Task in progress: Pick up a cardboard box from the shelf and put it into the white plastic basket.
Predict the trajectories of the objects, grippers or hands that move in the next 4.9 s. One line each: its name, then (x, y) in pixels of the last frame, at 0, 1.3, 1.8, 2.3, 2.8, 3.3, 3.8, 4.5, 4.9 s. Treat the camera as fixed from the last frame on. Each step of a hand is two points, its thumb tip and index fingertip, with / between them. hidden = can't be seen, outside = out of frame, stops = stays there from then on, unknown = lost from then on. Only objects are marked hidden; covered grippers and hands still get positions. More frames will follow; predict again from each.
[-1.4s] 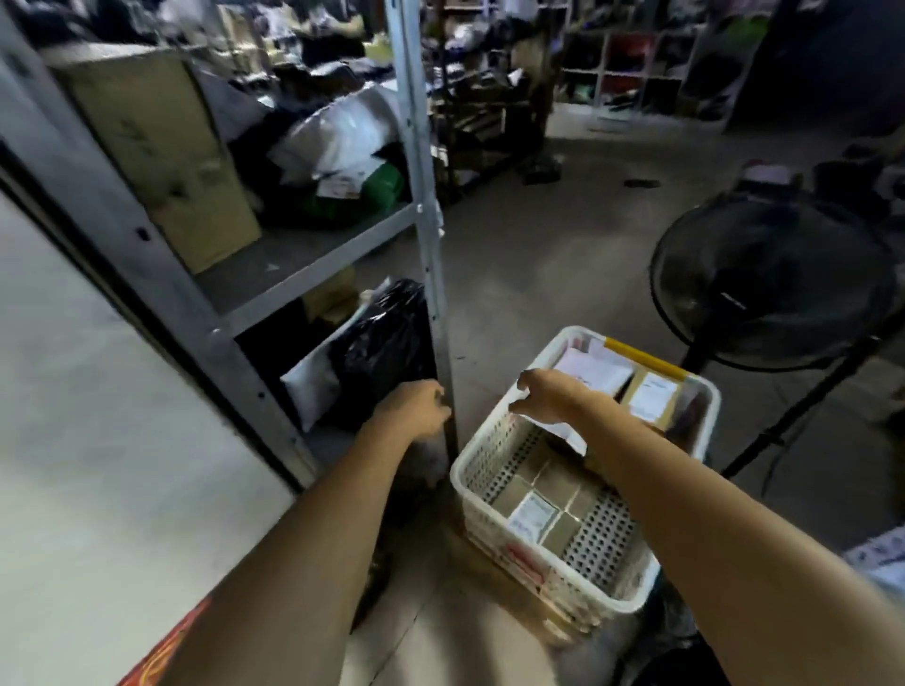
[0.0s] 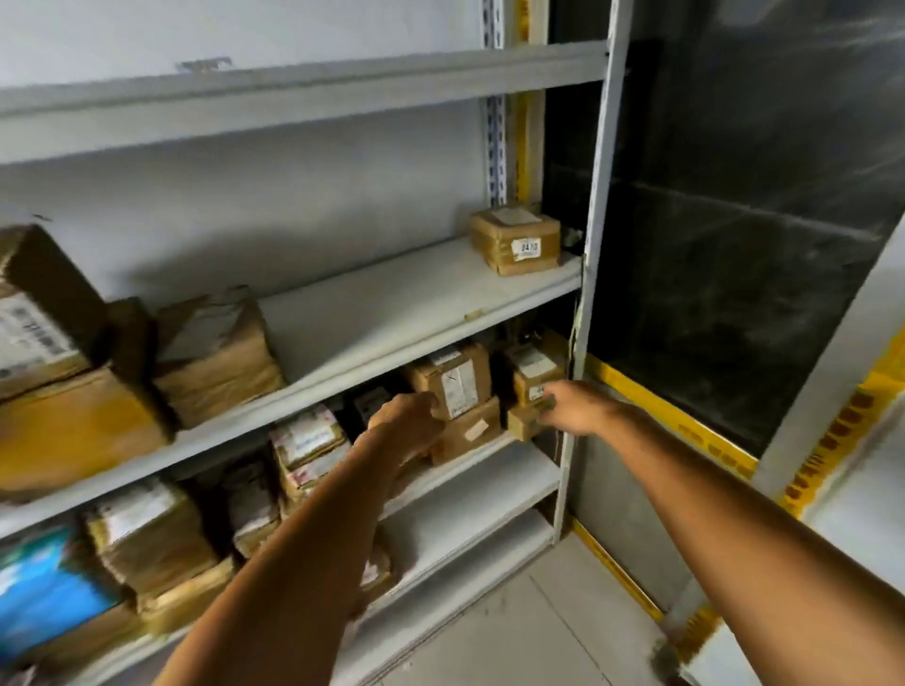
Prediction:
brown box with diagonal top label: (216, 356) (216, 356) (225, 347) (235, 352) (241, 352) (265, 359) (304, 362) (351, 330) (357, 323)
left hand: (442, 421)/(440, 411) (195, 396)/(165, 367) (199, 392)/(160, 360) (212, 398)/(178, 371) (231, 399)/(175, 366) (249, 412)/(202, 369) (281, 433)/(237, 381) (341, 391)/(276, 327) (344, 382)/(283, 315)
right hand: (531, 419)/(538, 407) (251, 336)/(261, 322) (267, 349)/(260, 320) (280, 354)/(273, 321) (285, 361)/(286, 317) (306, 377)/(312, 325) (348, 389)/(360, 329) (410, 359)/(408, 300) (415, 352)/(414, 292)

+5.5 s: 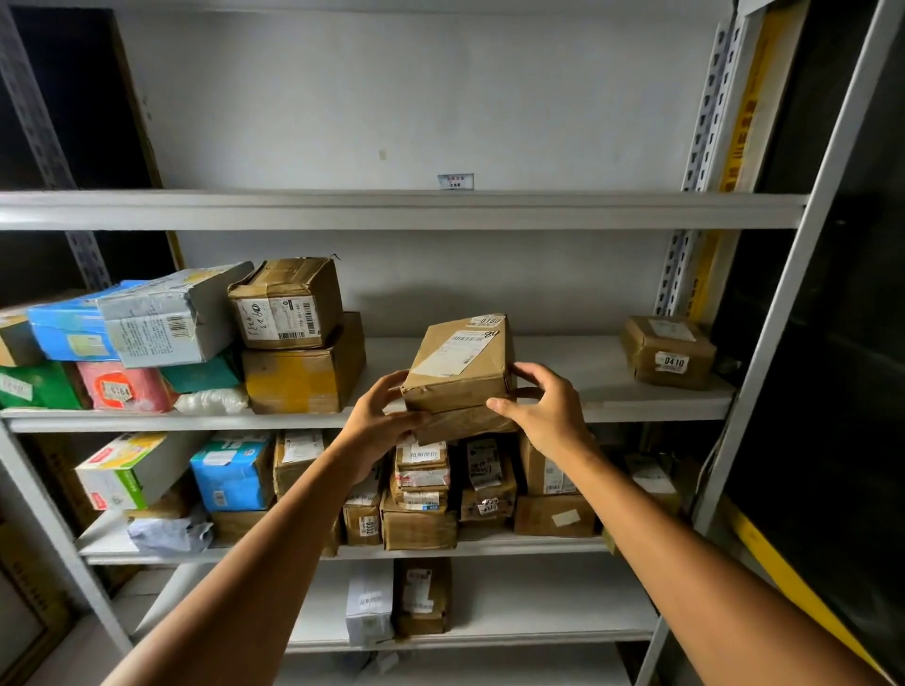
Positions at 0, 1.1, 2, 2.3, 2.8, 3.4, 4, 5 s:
brown box with diagonal top label: (460, 378) (530, 364) (655, 330) (667, 325) (671, 326) (679, 312) stops
left hand: (429, 422)/(417, 375) (493, 388)/(482, 342) (645, 335)/(633, 299) (651, 325)/(643, 294) (655, 324)/(646, 294) (613, 355)/(604, 340) (391, 385)/(384, 368) (257, 332)/(233, 307)
right hand: (490, 398)/(516, 362) (558, 381)/(576, 354) (704, 333)/(721, 312) (705, 326)/(727, 300) (708, 330)/(728, 303) (689, 370)/(694, 369) (500, 372)/(508, 358) (327, 307)/(338, 300)

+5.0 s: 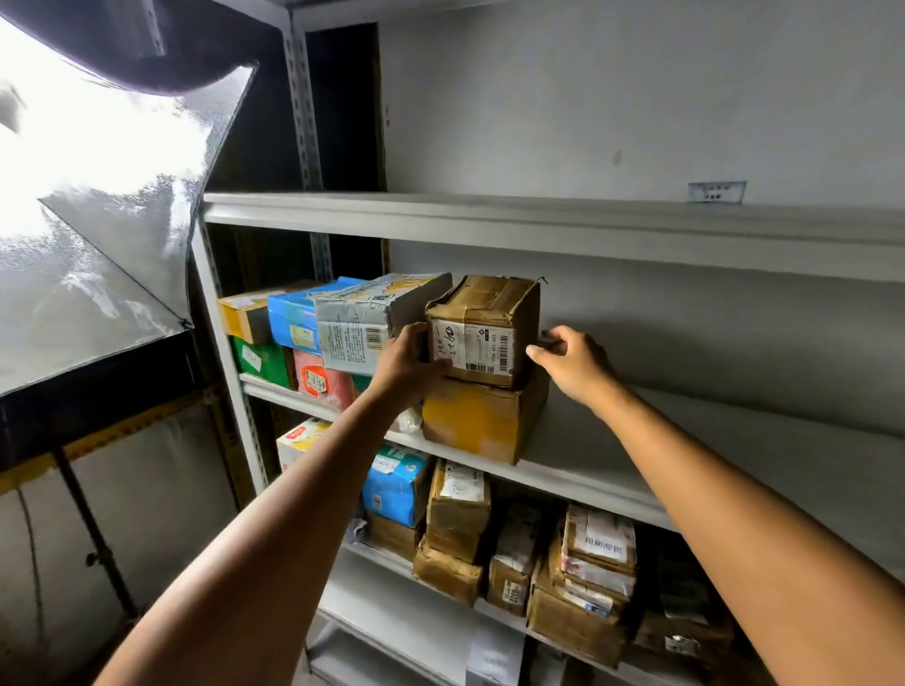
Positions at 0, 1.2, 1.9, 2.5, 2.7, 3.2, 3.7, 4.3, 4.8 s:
worn brown box with handwritten front label: (484, 330) (520, 342) (536, 350) (627, 404) (647, 419) (673, 436) (696, 442) (696, 446) (655, 437)
left hand: (447, 362)/(427, 327) (449, 367)/(435, 316) (462, 379)/(456, 328) (585, 463)/(578, 394) (611, 478)/(600, 408) (638, 483)/(631, 407) (658, 476)/(647, 402) (658, 477)/(646, 405) (619, 477)/(613, 415)
right hand: (528, 345)/(539, 337) (494, 362)/(529, 326) (517, 380)/(557, 342) (685, 468)/(718, 427) (717, 488)/(750, 447) (754, 501)/(806, 465) (769, 499)/(803, 459) (774, 500)/(819, 459) (725, 486)/(768, 446)

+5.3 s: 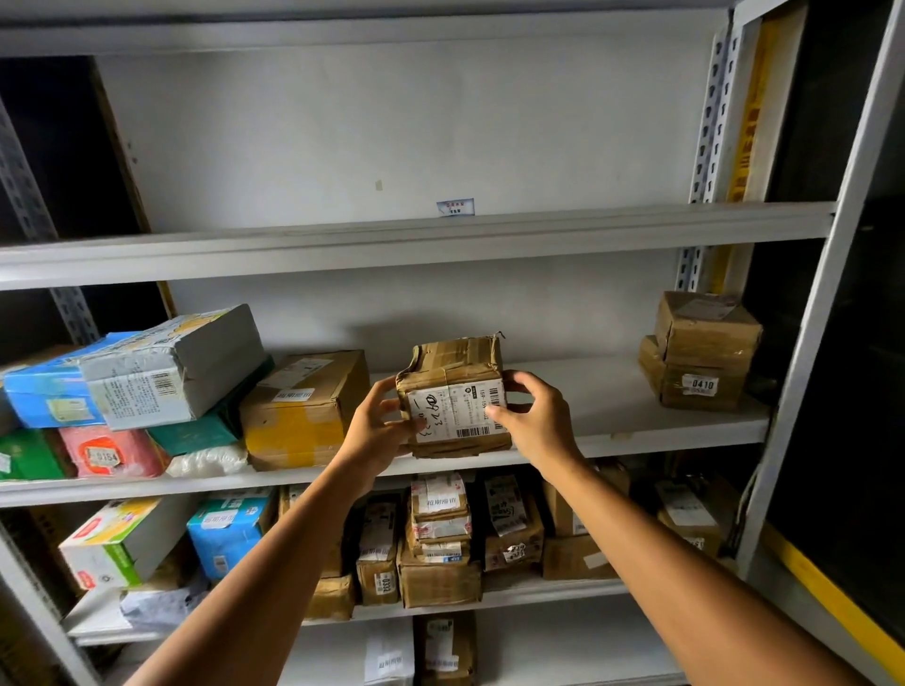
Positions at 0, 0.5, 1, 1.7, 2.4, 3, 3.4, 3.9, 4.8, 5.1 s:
worn brown box with handwritten front label: (452, 396) (528, 385) (593, 369) (600, 370) (612, 372) (603, 371) stops
left hand: (424, 428)/(409, 384) (512, 414)/(497, 371) (571, 389)/(562, 354) (574, 378)/(568, 350) (585, 385)/(576, 357) (530, 398)/(519, 379) (403, 458)/(390, 441) (260, 468)/(244, 449) (277, 438)/(254, 408) (278, 410)/(255, 404)
right hand: (490, 406)/(505, 378) (582, 397)/(592, 370) (646, 377)/(657, 349) (624, 378)/(643, 356) (637, 385)/(656, 363) (618, 387)/(621, 372) (517, 417)/(518, 393) (375, 420)/(384, 401) (344, 407)/(358, 387) (343, 383)/(360, 382)

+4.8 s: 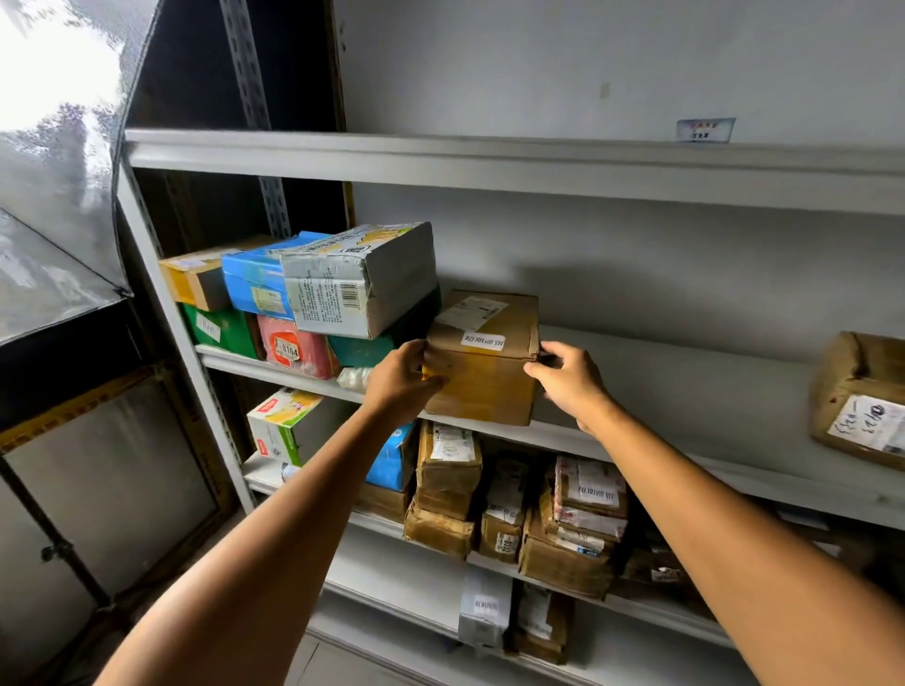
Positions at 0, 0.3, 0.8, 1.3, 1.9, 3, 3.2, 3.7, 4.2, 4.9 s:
cardboard box with yellow tape: (481, 356) (485, 360) (485, 359) (487, 370) (518, 385) outside outside outside hidden hidden
left hand: (447, 380)/(426, 341) (454, 351)/(429, 337) (457, 347)/(434, 329) (456, 374)/(435, 347) (476, 409)/(468, 362) outside outside outside unknown
right hand: (522, 364)/(537, 343) (531, 338)/(543, 338) (521, 348)/(540, 330) (524, 368)/(545, 347) (545, 416)/(575, 387) outside outside outside unknown

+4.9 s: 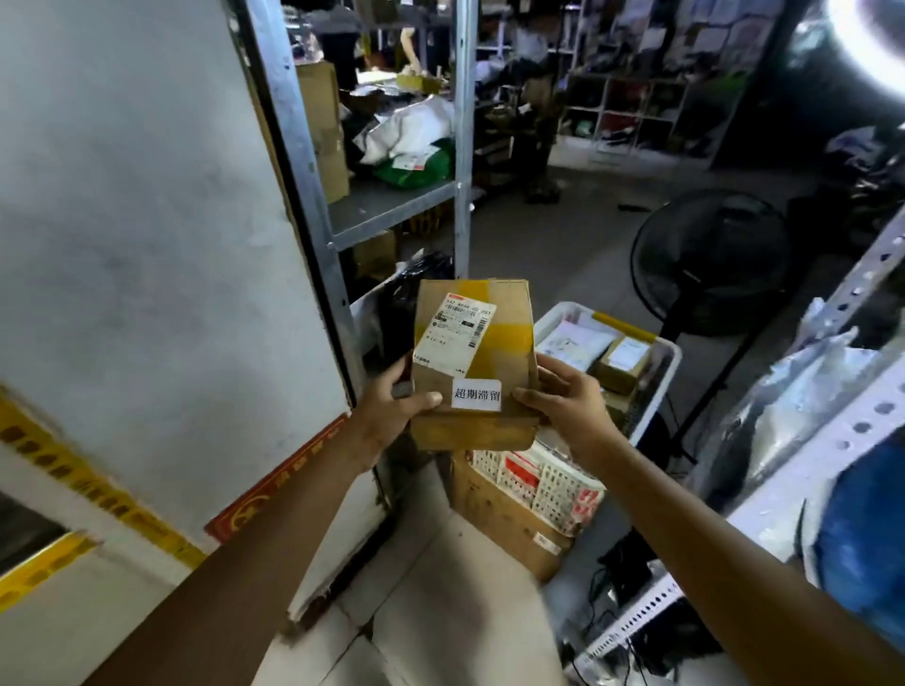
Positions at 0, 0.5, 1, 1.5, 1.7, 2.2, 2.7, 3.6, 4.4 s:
cardboard box with yellow tape: (474, 364) (514, 339) (557, 348) (558, 370) (553, 385) (548, 398) (547, 409) (543, 420) (545, 372)
left hand: (446, 391)/(428, 354) (484, 361)/(488, 334) (527, 364)/(527, 340) (529, 385)/(526, 364) (526, 394)/(525, 375) (523, 407)/(526, 388) (522, 418)/(524, 398) (516, 427)/(520, 408) (548, 340)/(552, 333)
right hand: (516, 396)/(521, 361) (537, 374)/(557, 351) (570, 377)/(593, 365) (567, 393)/(586, 383) (564, 406)/(581, 393) (557, 416)/(572, 406) (551, 431)/(575, 419) (551, 441)/(566, 432) (593, 358)/(599, 358)

